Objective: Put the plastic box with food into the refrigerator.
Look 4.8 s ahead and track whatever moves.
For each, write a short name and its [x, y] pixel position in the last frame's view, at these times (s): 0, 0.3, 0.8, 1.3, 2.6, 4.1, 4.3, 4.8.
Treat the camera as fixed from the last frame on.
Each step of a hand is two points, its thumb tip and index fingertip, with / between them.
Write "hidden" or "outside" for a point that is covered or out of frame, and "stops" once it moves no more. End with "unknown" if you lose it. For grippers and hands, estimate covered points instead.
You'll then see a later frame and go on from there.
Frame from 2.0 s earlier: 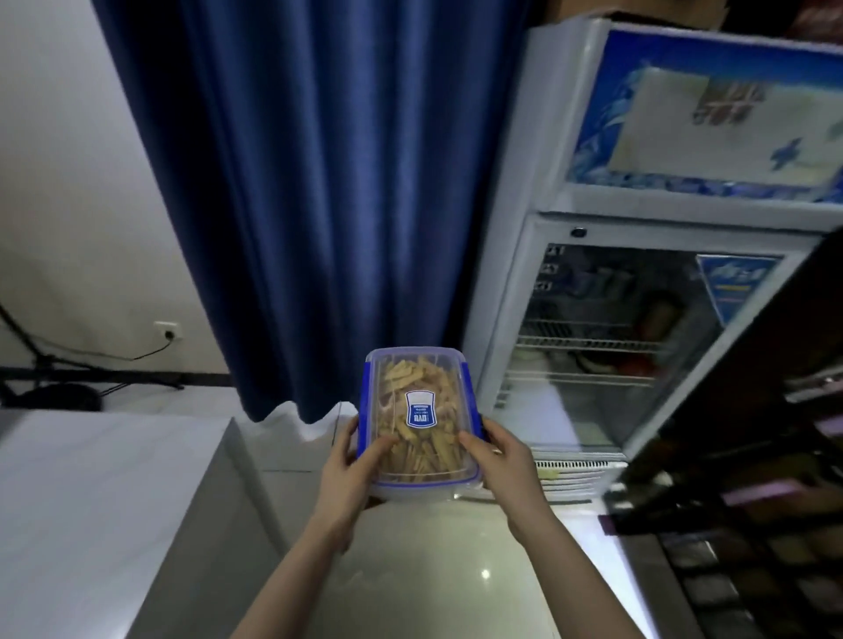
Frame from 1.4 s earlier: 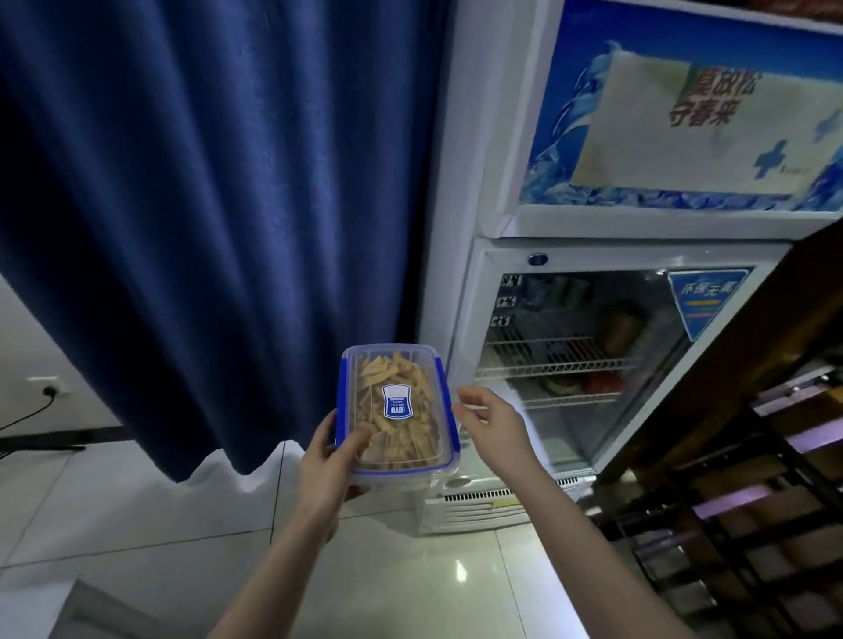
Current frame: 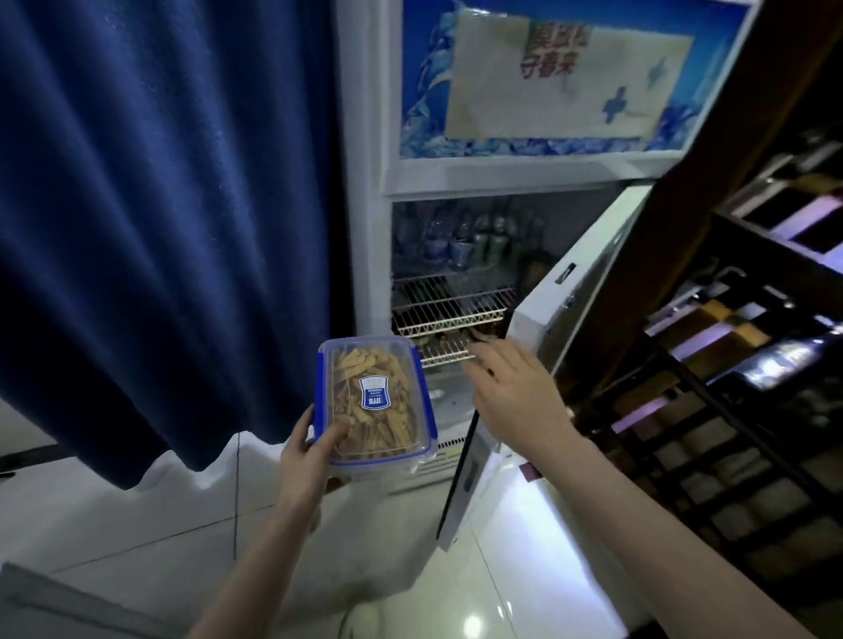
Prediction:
clear blue-clip box of yellow food strips: [375, 402] [474, 428] [572, 403] [511, 350] [440, 289] [423, 271] stops
glass refrigerator door: [547, 356] [615, 414] [717, 429] [586, 325] stops
left hand: [347, 423]/[323, 403] [445, 444]/[418, 416] [547, 414]/[514, 384] [487, 360]/[460, 346] [430, 307]/[421, 298] [369, 351]/[364, 352] [303, 426]/[288, 419] outside
right hand: [485, 381]/[473, 364] [663, 408]/[695, 362] [824, 450]/outside [554, 371]/[558, 357] [454, 309]/[460, 291] [409, 338]/[401, 336] [363, 390]/[349, 387] outside

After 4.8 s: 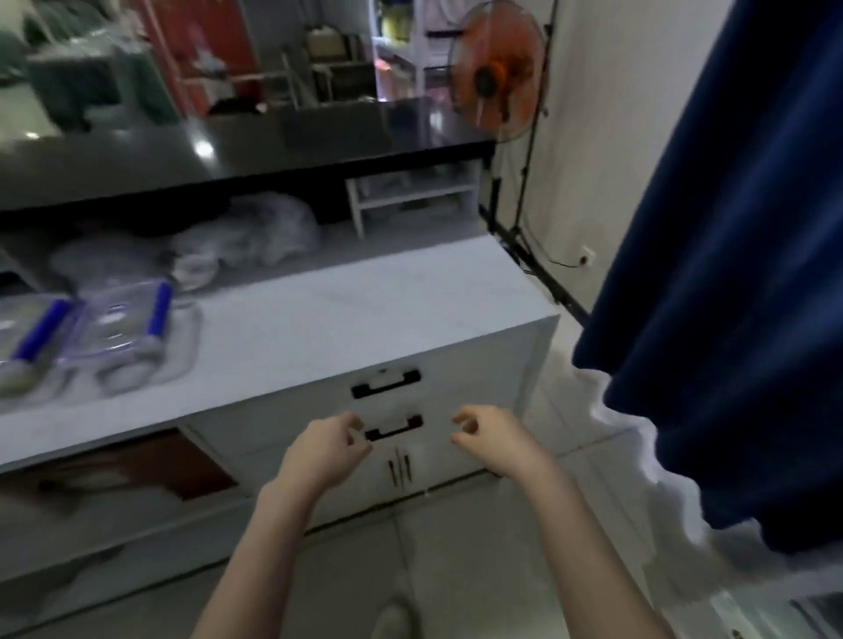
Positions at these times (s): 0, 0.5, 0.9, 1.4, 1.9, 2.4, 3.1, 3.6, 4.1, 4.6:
clear blue-clip box of brown food pieces: [119, 329] [119, 329] [119, 329] [117, 321] [201, 323] [535, 398] outside outside outside outside
left hand: [371, 435]/[363, 422] [85, 420]/[86, 411] [32, 359]/[31, 357] [73, 331]/[66, 328] [158, 338]/[158, 320] [485, 402]/[491, 372] outside outside outside outside
right hand: [451, 433]/[451, 418] [159, 392]/[164, 388] [121, 315]/[145, 301] [132, 308]/[143, 292] [216, 328]/[245, 305] [560, 437]/[613, 414] outside outside outside outside

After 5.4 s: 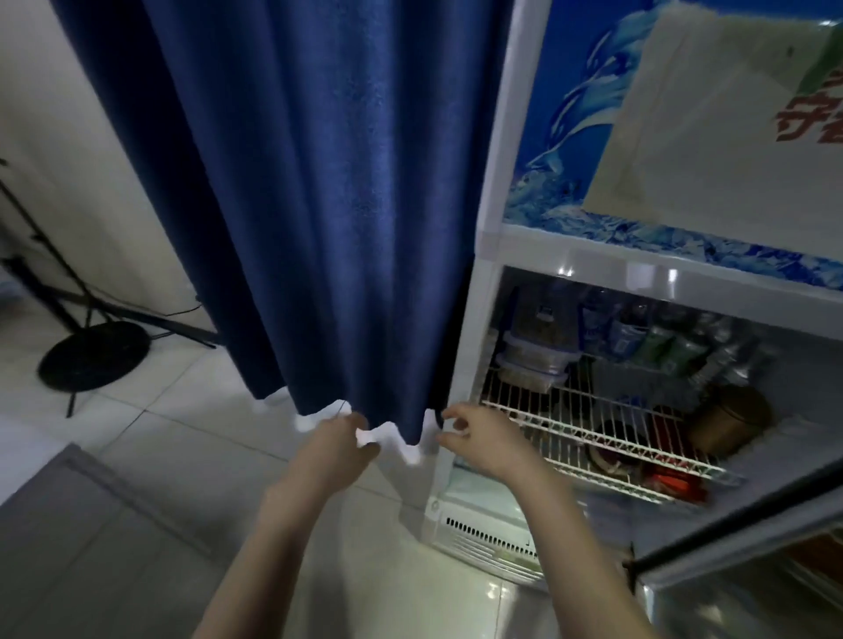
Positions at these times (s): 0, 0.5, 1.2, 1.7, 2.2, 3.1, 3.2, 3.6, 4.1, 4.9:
clear blue-clip box of pale round food: hidden hidden hidden hidden hidden hidden hidden hidden outside [661, 486]
left hand: [373, 439]/[366, 424] outside unknown
right hand: [436, 436]/[441, 416] outside unknown

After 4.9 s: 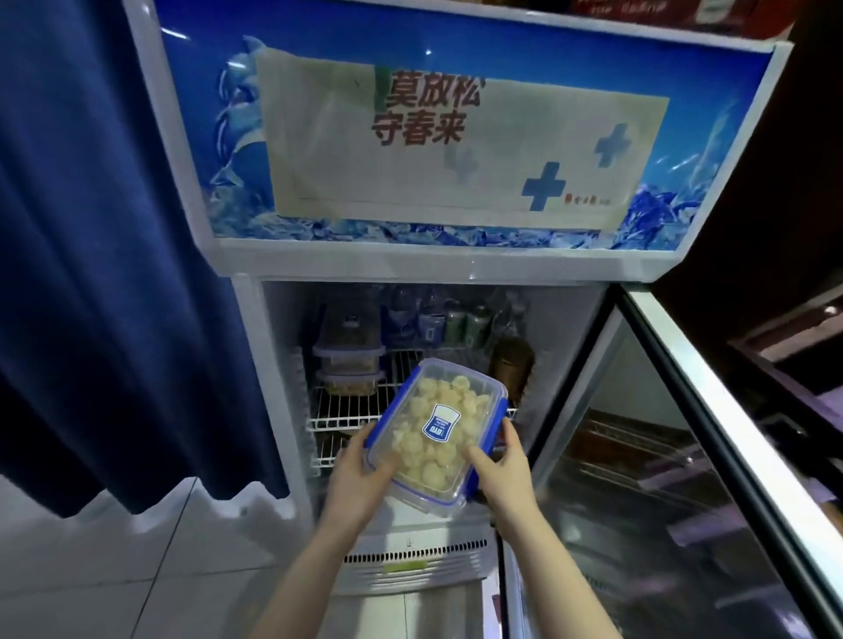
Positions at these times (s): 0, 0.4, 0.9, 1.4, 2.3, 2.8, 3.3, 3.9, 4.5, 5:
clear blue-clip box of pale round food: [439, 431] [443, 394] [436, 375] [437, 360] [438, 368] [438, 368] [438, 368] [438, 368] hidden hidden
glass refrigerator door: [672, 487] [672, 487] [672, 487] [672, 487] [672, 487] [672, 487] [672, 487] outside [397, 593] [382, 421]
left hand: [401, 451]/[379, 421] [425, 429]/[410, 400] [407, 393]/[407, 380] [420, 401]/[415, 363] [412, 542]/[408, 516] outside outside outside [239, 606]/[203, 532] [245, 397]/[213, 347]
right hand: [464, 446]/[486, 414] [447, 402]/[488, 392] [447, 405]/[464, 385] [443, 405]/[450, 370] [443, 537]/[445, 509] outside unknown

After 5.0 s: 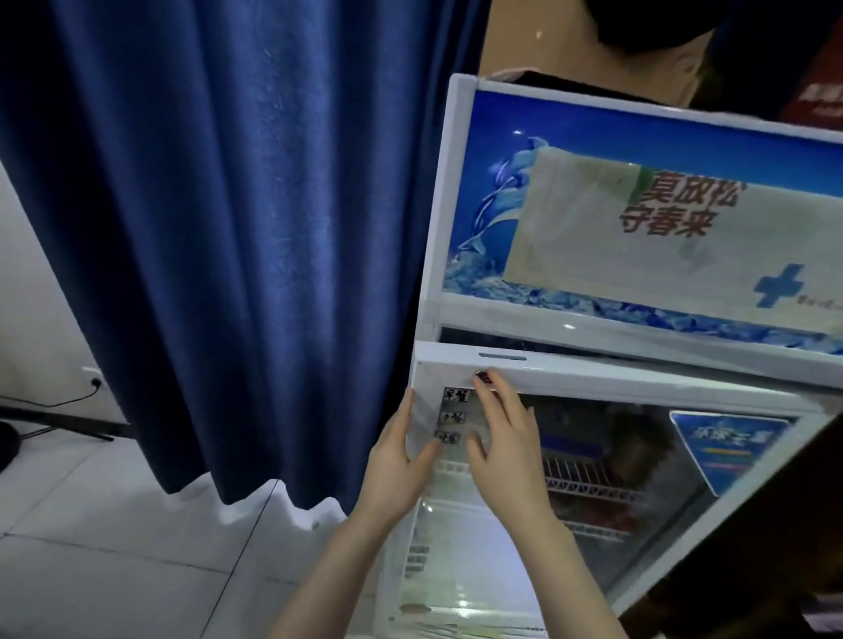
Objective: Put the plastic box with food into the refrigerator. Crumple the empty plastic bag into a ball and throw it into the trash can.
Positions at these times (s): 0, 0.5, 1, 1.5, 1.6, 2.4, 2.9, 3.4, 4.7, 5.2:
glass refrigerator door: [580, 494] [578, 457] [455, 437] hidden hidden hidden hidden hidden hidden hidden
left hand: [434, 438]/[408, 384] [442, 413]/[413, 358] [192, 569]/[185, 555] outside unknown
right hand: [473, 436]/[475, 378] [471, 409]/[475, 355] [248, 489]/[233, 485] outside outside unknown

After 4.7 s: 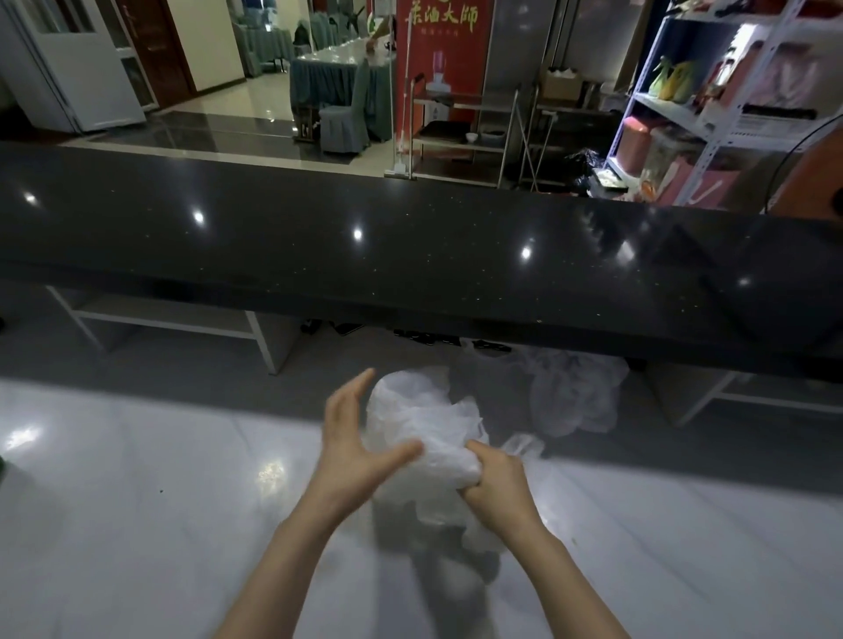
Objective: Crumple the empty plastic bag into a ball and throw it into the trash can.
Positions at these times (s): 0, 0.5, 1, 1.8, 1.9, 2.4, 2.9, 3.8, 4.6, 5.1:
thin white plastic bag: [411, 422] [447, 435] [449, 437] [463, 428] [458, 427] [437, 402] [426, 410] [461, 425] [450, 421] [454, 426]
thin white plastic bag: [441, 461] [454, 447] [451, 445] [465, 436] [461, 436] [442, 412] [433, 420] [464, 431] [453, 426] [457, 430]
thin translucent white plastic bag: [574, 389] [574, 389] [574, 389] [574, 389] [574, 389] [497, 394] [484, 422] [471, 428] [457, 423] [458, 426]
left hand: [419, 445]/[374, 374] [438, 440]/[438, 412] [463, 450]/[459, 420] [452, 407]/[451, 393] [452, 404]/[449, 398] [451, 388]/[410, 376] [440, 408]/[417, 394] [459, 414]/[451, 389] [428, 427]/[424, 415] [455, 451]/[468, 409]
right hand: [462, 481]/[460, 480] [453, 477]/[470, 403] [442, 457]/[449, 423] [542, 412]/[574, 382] [546, 426]/[579, 386] [500, 465]/[487, 445] [444, 475]/[440, 467] [467, 433]/[481, 405] [447, 456]/[473, 367] [464, 435]/[466, 425]

